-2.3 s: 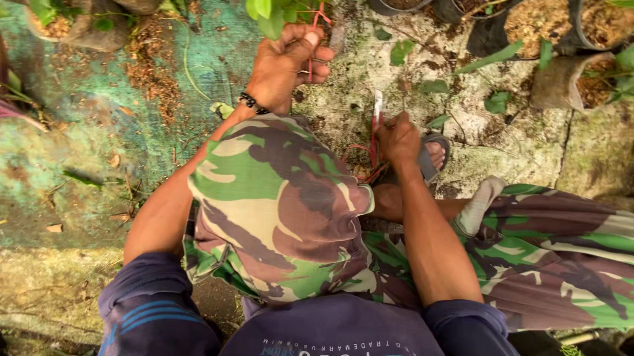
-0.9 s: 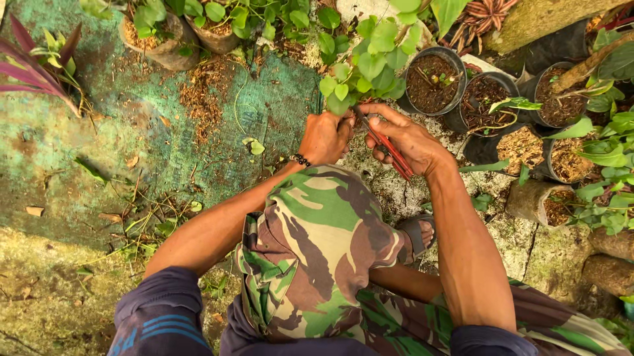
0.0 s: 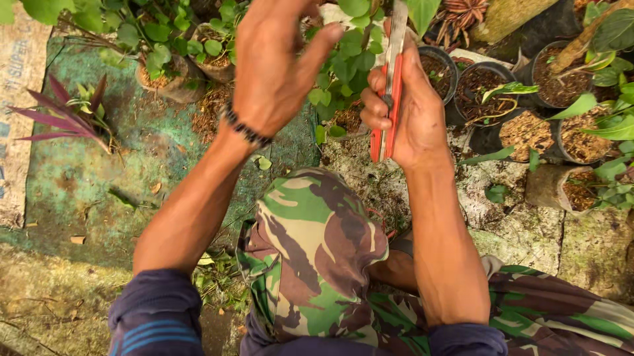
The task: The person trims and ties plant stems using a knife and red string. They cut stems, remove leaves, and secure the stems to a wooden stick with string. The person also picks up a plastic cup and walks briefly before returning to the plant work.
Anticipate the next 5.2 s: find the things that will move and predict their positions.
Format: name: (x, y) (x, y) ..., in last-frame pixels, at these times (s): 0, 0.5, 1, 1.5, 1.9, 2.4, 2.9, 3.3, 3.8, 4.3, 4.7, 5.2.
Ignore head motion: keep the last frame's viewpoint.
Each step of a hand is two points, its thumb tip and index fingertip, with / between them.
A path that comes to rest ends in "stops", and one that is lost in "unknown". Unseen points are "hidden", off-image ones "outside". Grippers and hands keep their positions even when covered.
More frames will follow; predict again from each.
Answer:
red utility knife: (390, 87) (382, 83) (367, 150) (359, 188) stops
tall leafy vine in a plastic bag pot: (347, 104) (347, 104) (347, 104) (347, 104) (351, 112) (354, 111) (354, 112) (355, 115) (351, 114) (355, 117) (357, 124) (396, 135)
left hand: (337, 33)/(323, 4) (374, 20)/outside (239, 26)/(236, 49) (309, 129)/(305, 127) (328, 118)/(329, 114) (327, 117)/(327, 118) (325, 117)/(324, 118) (326, 116)/(324, 116) (324, 117)/(323, 115) (328, 122)/(324, 121) (327, 125)/(324, 125) (358, 143)/(352, 140)
right hand: (415, 58)/(395, 26) (399, 50)/(389, 21) (432, 123)/(449, 105) (367, 119)/(383, 121) (371, 112)/(382, 107) (374, 117)/(379, 108) (386, 115)/(389, 106) (369, 99)/(373, 98) (396, 109)/(399, 110) (377, 118)/(369, 119) (374, 123)/(377, 123) (425, 135)/(420, 130)

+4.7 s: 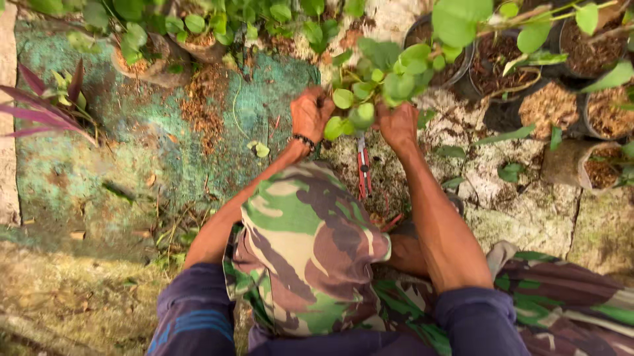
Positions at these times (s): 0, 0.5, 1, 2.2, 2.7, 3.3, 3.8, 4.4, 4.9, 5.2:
red utility knife: (364, 165) (364, 165) (364, 165) (364, 165) (364, 165) (367, 158) (376, 164) (486, 141) (533, 119) (385, 115)
tall leafy vine in a plastic bag pot: (363, 99) (403, 107) outside outside hidden hidden hidden hidden hidden hidden
bushy leafy vine in a plastic bag pot: (202, 42) (202, 42) (202, 42) (202, 42) (202, 42) (202, 42) (195, 8) (269, 77) (293, 90) (295, 89)
left hand: (328, 99)/(325, 99) (364, 120)/(357, 117) (328, 117)/(323, 114) (299, 122)/(292, 117) (243, 164)/(239, 159) (153, 59)/(164, 71) (201, 35)/(214, 50) (293, 98)/(294, 98) (271, 108)/(268, 111) (263, 59)/(265, 65)
right hand: (380, 96)/(383, 95) (438, 107)/(432, 102) outside outside (506, 249)/(508, 245) (375, 171)/(376, 153) (373, 179)/(379, 158) (481, 163)/(485, 145) (522, 152)/(524, 106) (370, 120)/(371, 103)

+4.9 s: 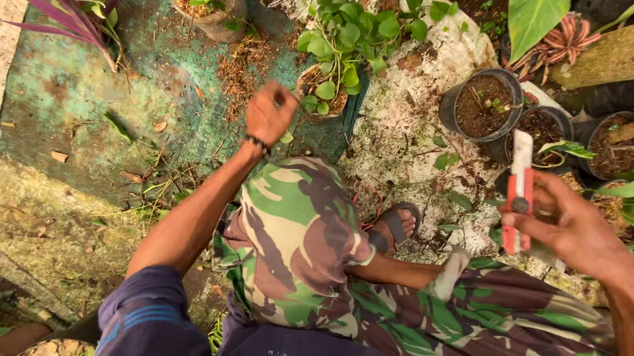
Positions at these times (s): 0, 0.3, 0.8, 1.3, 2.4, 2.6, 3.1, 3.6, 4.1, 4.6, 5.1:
red utility knife: (519, 192) (399, 142) (391, 144) (419, 167) (410, 163) (409, 153) (412, 152) (394, 150) (401, 136) (379, 112) (374, 85)
bushy leafy vine in a plastic bag pot: (324, 87) (325, 86) (354, 122) (389, 147) (364, 139) stops
left hand: (298, 97)/(293, 97) (308, 49)/(304, 53) (338, 101)/(335, 98) (371, 141)/(371, 128) (353, 121)/(351, 116) (380, 79)/(378, 72) (402, 76)/(384, 92) (357, 70)/(363, 70) (361, 75)/(361, 76) (350, 63)/(348, 68) (354, 64)/(351, 68)
right hand: (501, 217)/(516, 179) (385, 143)/(390, 127) (373, 144)/(378, 129) (402, 169)/(405, 154) (397, 161)/(404, 148) (397, 158)/(409, 146) (399, 156)/(415, 140) (385, 153)/(394, 135) (392, 140)/(391, 126) (369, 109)/(370, 100) (367, 86)/(369, 82)

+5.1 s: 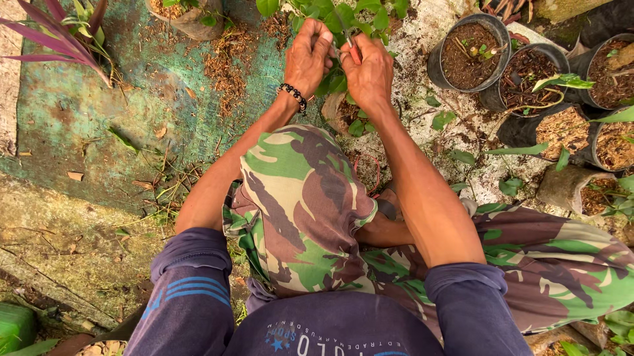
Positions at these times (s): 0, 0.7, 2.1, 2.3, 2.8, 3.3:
red utility knife: (353, 49) (375, 45) (379, 69) (399, 67) (461, 52) (427, 37)
pale strip of tying string: hidden (351, 49) (350, 63) (365, 47) (357, 45) (348, 42)
left hand: (329, 32)/(328, 38) (351, 57)/(345, 50) (329, 26)/(329, 27) (313, 37)/(314, 43) (336, 47)/(334, 26) (308, 55)/(315, 63)
right hand: (346, 52)/(348, 48) (359, 50)/(359, 49) (367, 75)/(372, 74) (382, 72)/(382, 72) (448, 26)/(451, 26) (396, 32)/(394, 29)

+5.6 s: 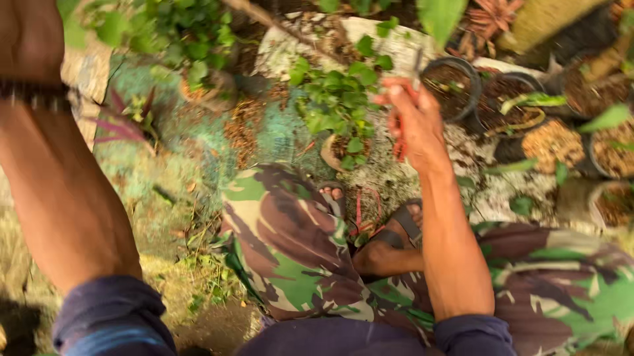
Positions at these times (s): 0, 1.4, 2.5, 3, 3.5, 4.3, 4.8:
red utility knife: (407, 107) (544, 111) hidden (464, 175) (520, 157) (451, 185) (459, 191)
thin wooden stick: (277, 25) (398, 220) (476, 229) (390, 139) (338, 85) (368, 153) (325, 123)
left hand: outside (490, 120)/(484, 105) (498, 159)/(499, 168) unknown
right hand: (396, 91)/(388, 84) (532, 91)/(543, 77) unknown

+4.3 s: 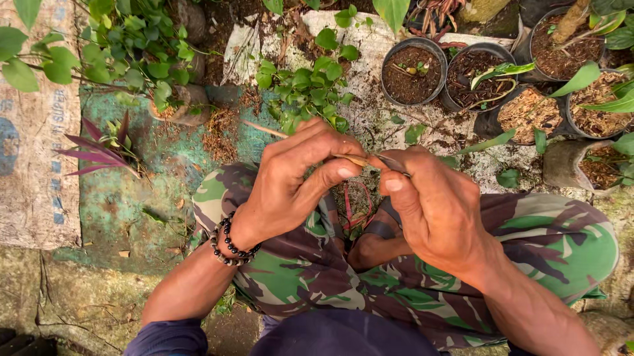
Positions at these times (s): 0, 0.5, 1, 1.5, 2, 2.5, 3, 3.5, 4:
red utility knife: (398, 168) (407, 173) (402, 180) (398, 189) (398, 173) (398, 169) (401, 154) (395, 149) (382, 144)
thin wooden stick: (312, 146) (265, 121) (265, 125) (266, 133) (277, 144) (271, 144) (278, 143) (292, 150) (325, 151)
left hand: (353, 171)/(357, 155) (365, 175)/(371, 150) (367, 177)/(370, 161) (364, 180)/(371, 171) (356, 171)/(369, 158) (362, 171)/(370, 160) (370, 159)/(364, 148) (370, 162)/(362, 149) (369, 159)/(364, 135)
right hand: (390, 172)/(386, 159) (395, 177)/(392, 164) (388, 182)/(386, 167) (383, 184)/(388, 177) (383, 176)/(390, 173) (386, 175)/(389, 171) (396, 165)/(396, 157) (389, 162)/(395, 161) (386, 149)/(395, 139)

